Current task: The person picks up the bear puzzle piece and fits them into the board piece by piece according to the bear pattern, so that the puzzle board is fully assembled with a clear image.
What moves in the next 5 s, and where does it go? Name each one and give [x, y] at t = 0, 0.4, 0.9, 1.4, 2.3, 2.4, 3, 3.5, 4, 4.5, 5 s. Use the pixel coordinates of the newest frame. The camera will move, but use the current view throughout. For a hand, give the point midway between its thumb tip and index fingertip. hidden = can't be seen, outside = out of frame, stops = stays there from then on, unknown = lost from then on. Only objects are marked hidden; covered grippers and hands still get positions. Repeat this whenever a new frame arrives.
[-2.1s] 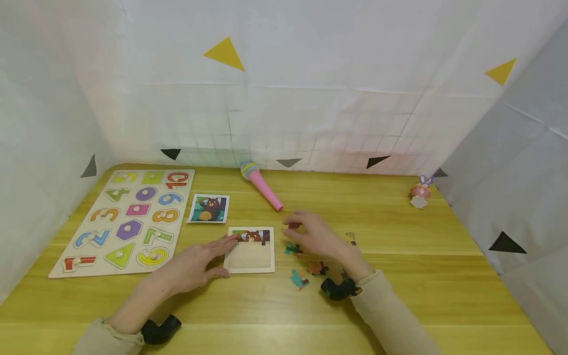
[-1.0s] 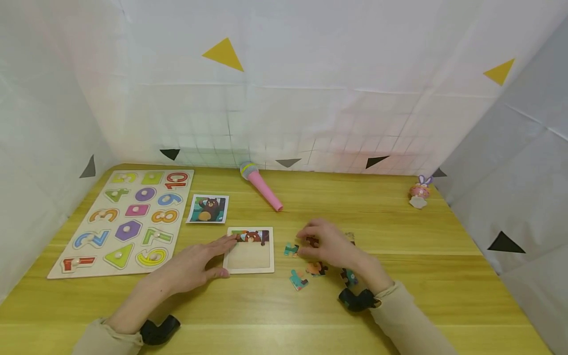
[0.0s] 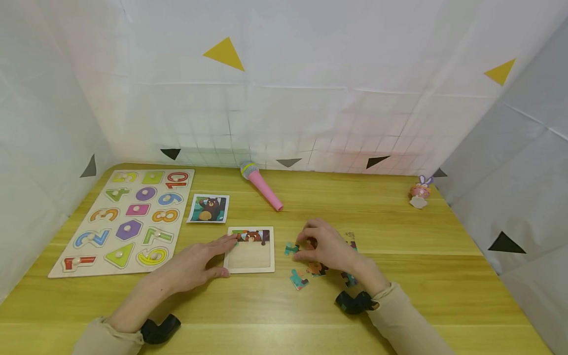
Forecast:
teal and dark brown puzzle piece: [292, 249] [292, 249] [292, 249] [282, 247] [239, 252] [239, 250] stops
right hand: [300, 253] [300, 252] [298, 252] [290, 247] [248, 251] [247, 251] [246, 248] [246, 247] [246, 248] [246, 249] [253, 247]

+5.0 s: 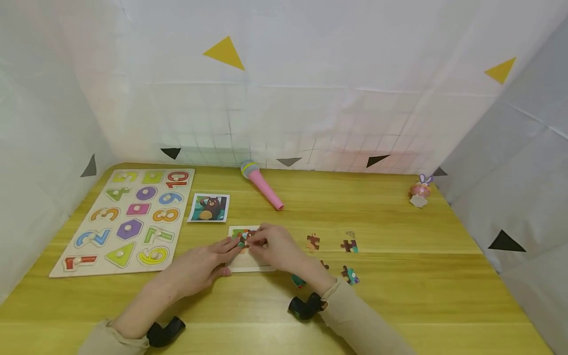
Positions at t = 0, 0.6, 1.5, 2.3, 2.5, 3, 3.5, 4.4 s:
right hand: [253, 246] [271, 243] [324, 239] stops

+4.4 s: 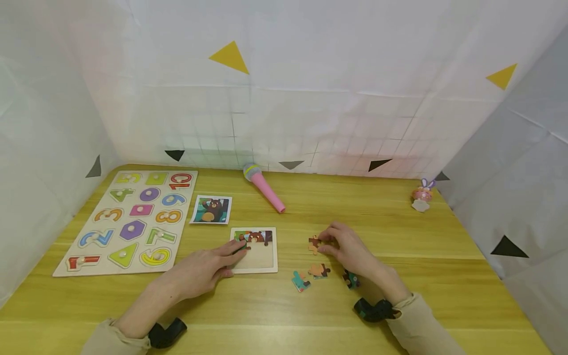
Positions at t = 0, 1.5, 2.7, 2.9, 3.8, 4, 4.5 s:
brown and orange puzzle piece: [315, 244] [261, 246] [252, 248] stops
right hand: [324, 245] [270, 244] [260, 246] stops

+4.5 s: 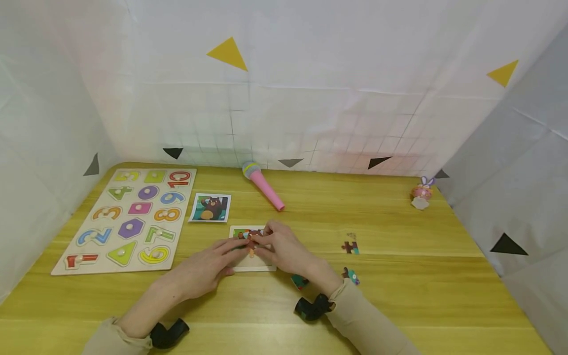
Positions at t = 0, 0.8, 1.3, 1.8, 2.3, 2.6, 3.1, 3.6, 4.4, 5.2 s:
right hand: [259, 245] [261, 247] [263, 247] [265, 249] [282, 248] [312, 242] [349, 240] [358, 246] stops

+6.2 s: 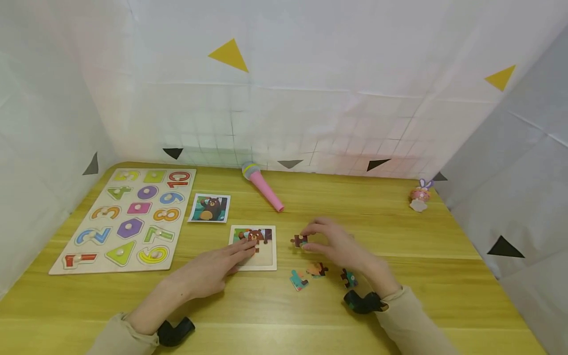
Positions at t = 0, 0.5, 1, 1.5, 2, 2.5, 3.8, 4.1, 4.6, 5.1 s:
dark brown puzzle piece with teal corner: [299, 241] [276, 241] [267, 244] [264, 245] [265, 245] stops
right hand: [308, 242] [283, 243] [273, 246] [271, 249] [272, 248] [273, 249] [275, 245] [275, 245] [277, 245] [291, 256]

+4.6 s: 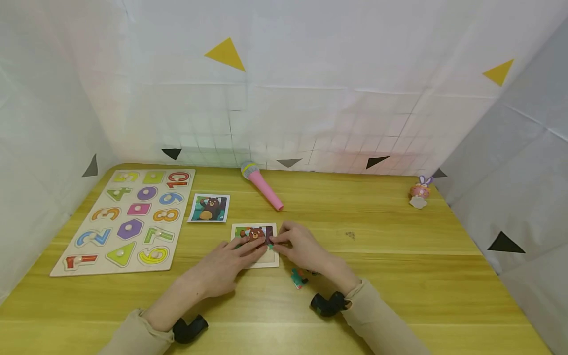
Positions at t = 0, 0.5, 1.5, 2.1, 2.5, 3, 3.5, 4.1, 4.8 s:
turquoise puzzle piece with orange edge: [299, 279] [299, 279] [297, 279] [295, 278] [293, 275] [293, 274] [288, 269] [267, 258] [247, 256]
left hand: [259, 263] [256, 261] [256, 260] [256, 260] [255, 261] [255, 254] [246, 252] stops
right hand: [277, 244] [291, 255] [304, 281] [304, 281] [302, 278] [302, 277] [296, 272] [276, 263] [254, 260]

